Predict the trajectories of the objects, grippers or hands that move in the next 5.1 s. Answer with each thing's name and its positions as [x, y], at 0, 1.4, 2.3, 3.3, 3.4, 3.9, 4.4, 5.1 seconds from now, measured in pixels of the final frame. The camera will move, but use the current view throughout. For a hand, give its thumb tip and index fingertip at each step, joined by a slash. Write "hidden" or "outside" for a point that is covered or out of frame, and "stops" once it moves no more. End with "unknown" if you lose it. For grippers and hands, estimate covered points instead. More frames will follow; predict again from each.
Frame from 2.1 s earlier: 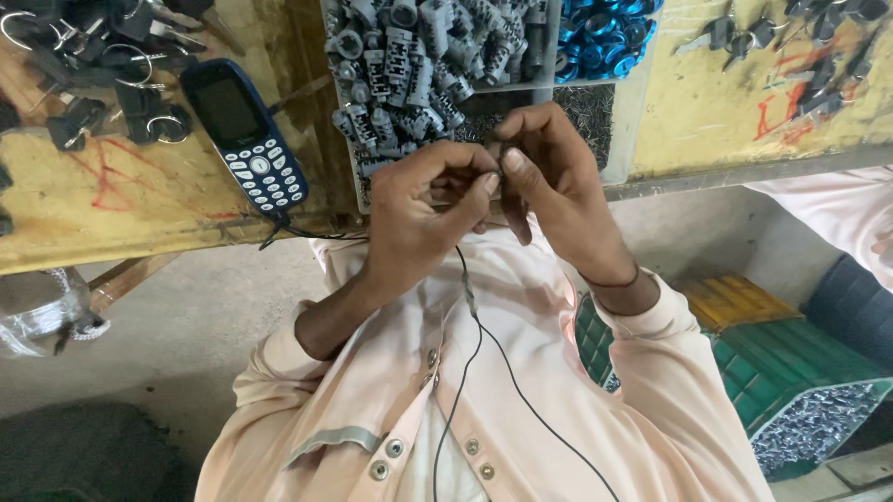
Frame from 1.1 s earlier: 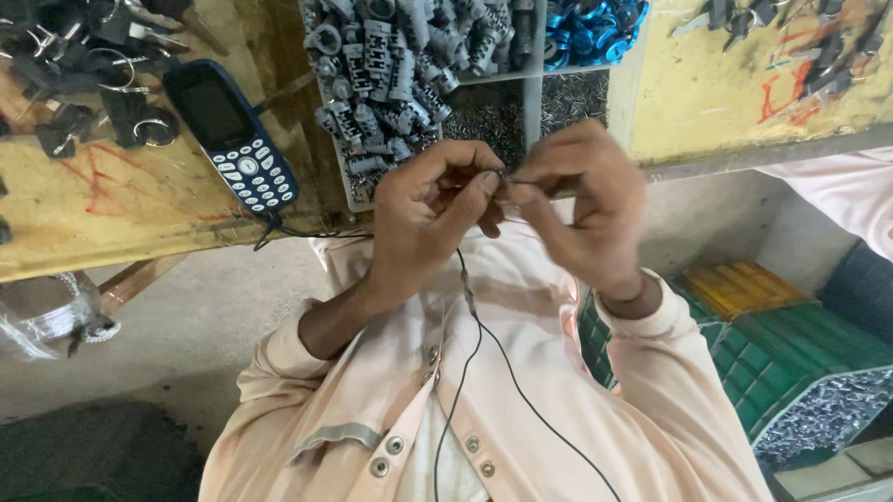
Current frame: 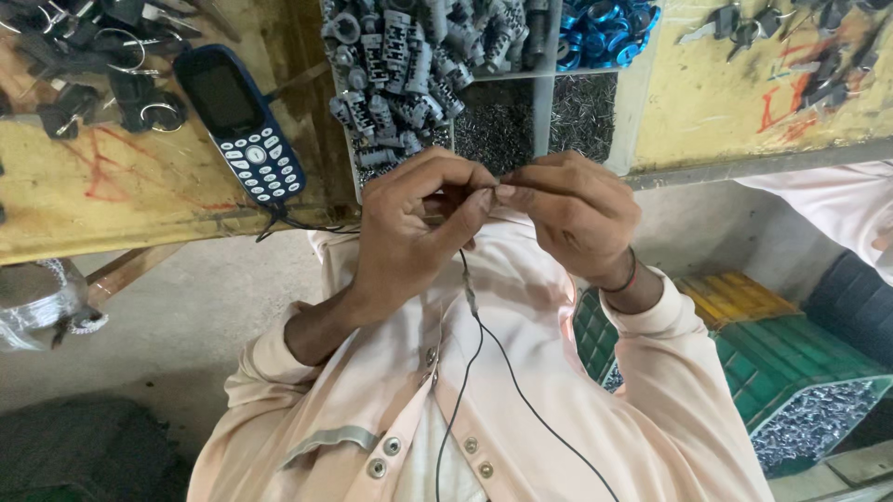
grey lock cylinder: hidden [519, 191] [516, 208] [523, 194] [522, 212] [512, 193] hidden hidden
blue lock cap: hidden hidden hidden hidden hidden [575, 158] [503, 205] [511, 212]
left hand: [491, 198]/[490, 190] [497, 208]/[496, 204] [502, 217]/[489, 213] [521, 239]/[508, 206] [520, 218]/[518, 192] [504, 215]/[510, 201] [495, 215]/[501, 185] [510, 218]/[512, 191]
right hand: [513, 184]/[513, 187] [519, 195]/[528, 155] [535, 201]/[519, 197] [532, 209]/[531, 188] [511, 232]/[523, 196] [586, 155]/[582, 144] [504, 216]/[512, 186] [628, 177]/[611, 172]

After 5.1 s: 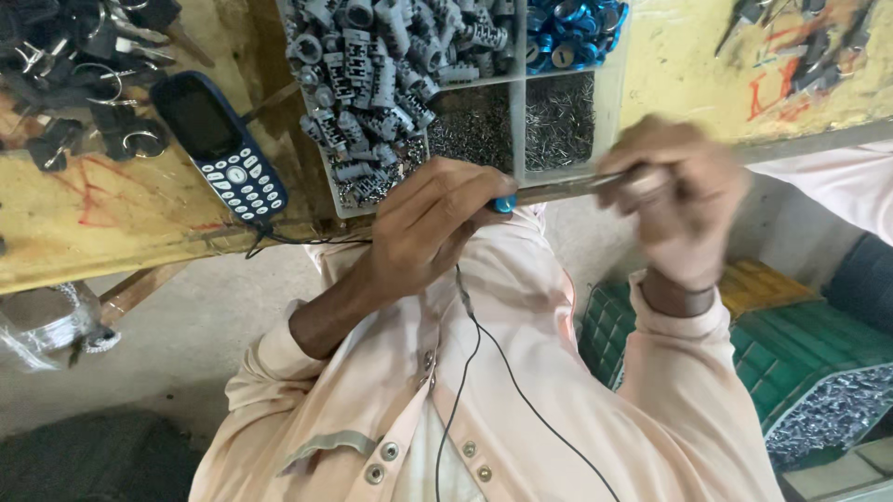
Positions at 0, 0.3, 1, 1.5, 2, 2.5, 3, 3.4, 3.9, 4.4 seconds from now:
blue lock cap: [504, 204] [542, 166] [655, 57] stops
black-headed keys on a ring: [635, 179] [644, 148] [662, 84] stops
left hand: [503, 211]/[501, 179] [486, 233]/[490, 212] [411, 191]/[400, 194] [433, 202]/[435, 182] [473, 187]/[476, 167] [479, 185]/[483, 159] [469, 181]/[462, 166] [476, 196]/[474, 180] [480, 197]/[477, 189] [494, 201]/[492, 187]
right hand: [635, 156]/[615, 151] [508, 208]/[489, 155] [483, 169]/[488, 158] [503, 153]/[502, 151] [509, 172]/[504, 171] [507, 176]/[500, 172] [500, 189]/[511, 168] [506, 181]/[511, 151] [581, 132]/[583, 128] [526, 193]/[537, 182]

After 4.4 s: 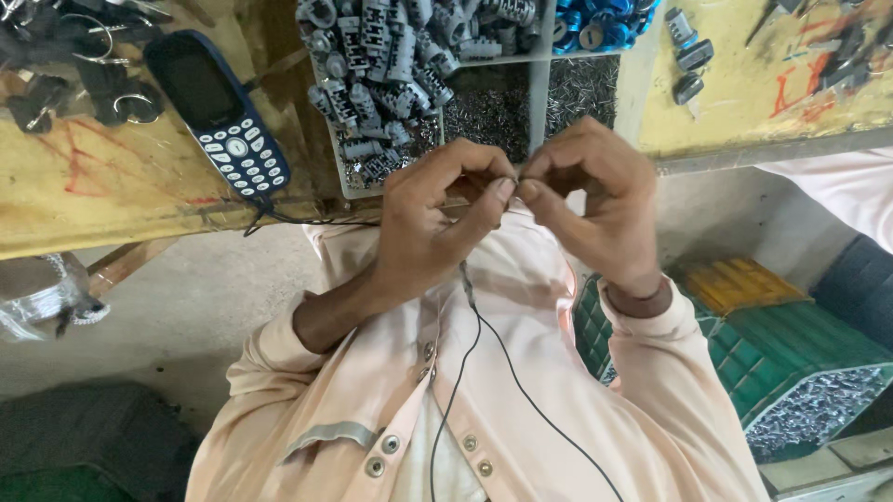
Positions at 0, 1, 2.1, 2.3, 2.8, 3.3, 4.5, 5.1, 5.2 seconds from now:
blue lock cap: [687, 42] [687, 42] [687, 42] [687, 42] [687, 42] [687, 42] [687, 42] [615, 83] [603, 89]
black-headed keys on a ring: [691, 72] [691, 72] [691, 72] [691, 72] [691, 72] [691, 72] [691, 72] [704, 75] [709, 75]
blue lock cap: hidden hidden hidden hidden hidden [636, 65] hidden [521, 209] [522, 206]
left hand: [503, 188]/[502, 173] [486, 218]/[490, 207] [492, 195]/[481, 192] [496, 189]/[483, 188] [503, 206]/[504, 185] [503, 196]/[509, 184] [517, 237]/[523, 201] [528, 217]/[526, 181] [525, 210]/[525, 180]
right hand: [536, 180]/[548, 170] [509, 211]/[511, 200] [520, 176]/[517, 162] [532, 177]/[515, 165] [537, 169]/[541, 139] [621, 64]/[619, 57] [521, 219]/[540, 182] [693, 99]/[734, 68] [716, 89]/[738, 65]

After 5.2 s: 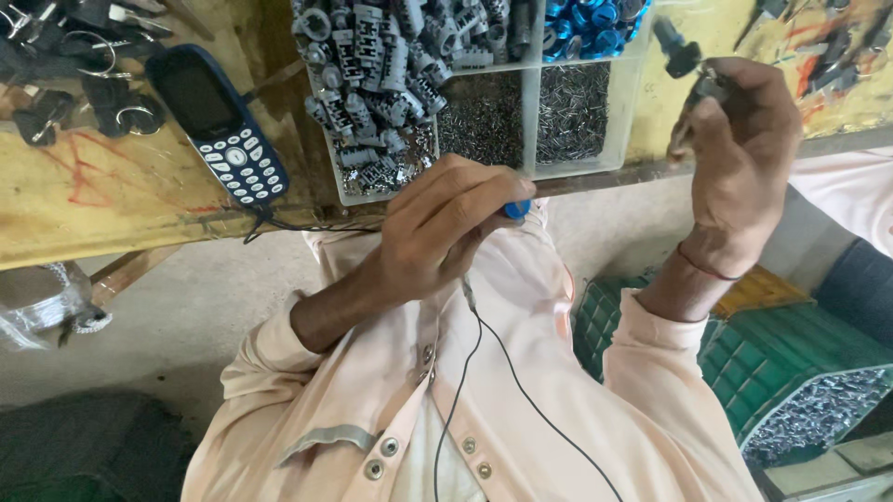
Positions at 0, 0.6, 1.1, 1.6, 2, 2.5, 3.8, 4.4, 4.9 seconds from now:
grey lock cylinder: [667, 32] [537, 99] hidden hidden hidden hidden hidden hidden hidden
blue lock cap: [593, 94] [533, 130] hidden hidden hidden hidden hidden hidden hidden
black-headed keys on a ring: [699, 78] [527, 181] hidden hidden hidden hidden hidden hidden hidden
left hand: [520, 213]/[518, 183] [505, 224]/[511, 184] [446, 219]/[447, 212] [401, 190]/[403, 173] [414, 188]/[402, 185] [400, 202]/[417, 171] [479, 201]/[484, 176] [475, 207]/[478, 188] [418, 207]/[418, 197]
right hand: [706, 92]/[727, 68] [514, 235]/[563, 198] [558, 212]/[574, 128] [488, 160]/[498, 143] [500, 138]/[503, 129] [513, 140]/[514, 137] [508, 187]/[500, 184] [498, 197]/[516, 172] [458, 155]/[467, 138]

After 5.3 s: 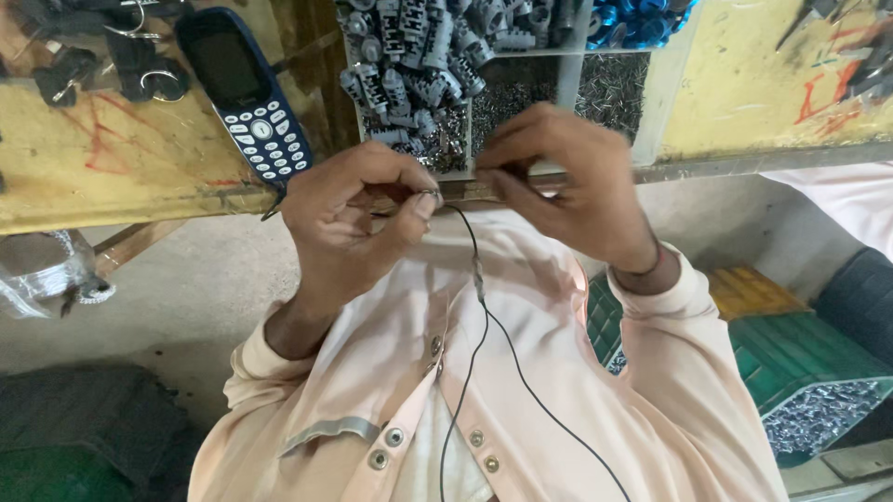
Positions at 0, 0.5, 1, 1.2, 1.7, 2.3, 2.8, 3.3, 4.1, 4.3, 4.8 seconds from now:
grey lock cylinder: hidden hidden hidden hidden hidden [587, 71] [532, 176] [541, 157] [538, 174] stops
left hand: [426, 194]/[425, 182] [519, 187]/[520, 176] [517, 174]/[523, 159] [512, 179]/[518, 164] [505, 208]/[514, 195] [501, 186]/[508, 179] [520, 190]/[507, 184] [526, 185]/[519, 159] [536, 190]/[514, 192] [536, 195]/[521, 191] [530, 193]/[513, 190]
right hand: [492, 165]/[498, 147] [612, 127]/[622, 122] [541, 178]/[558, 162] [540, 190]/[551, 175] [523, 202]/[527, 197] [578, 73]/[598, 44] [551, 170]/[535, 152] [541, 177]/[541, 136] [653, 63]/[661, 55] [606, 112]/[617, 94] [542, 184]/[552, 164]

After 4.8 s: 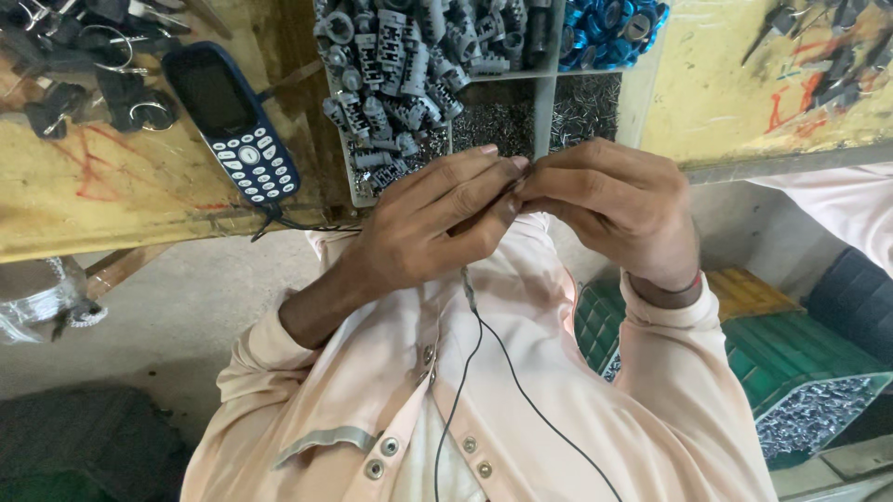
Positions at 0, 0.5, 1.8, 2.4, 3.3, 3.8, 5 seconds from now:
grey lock cylinder: [518, 191] [516, 187] [522, 185] hidden hidden hidden [704, 62]
blue lock cap: hidden hidden [545, 178] [540, 190] [531, 211] [526, 229] [704, 76]
black-headed keys on a ring: hidden hidden hidden hidden [719, 149] hidden [710, 108]
left hand: [512, 211]/[495, 209] [503, 214]/[509, 193] [513, 210]/[511, 196] [515, 231]/[537, 210] [532, 212]/[546, 185] [516, 231]/[524, 206] [437, 185]/[426, 182]
right hand: [524, 202]/[531, 183] [563, 155]/[576, 134] [559, 193]/[556, 164] [533, 222]/[546, 159] [719, 145]/[727, 116] [561, 234]/[537, 167] [521, 149]/[523, 134]

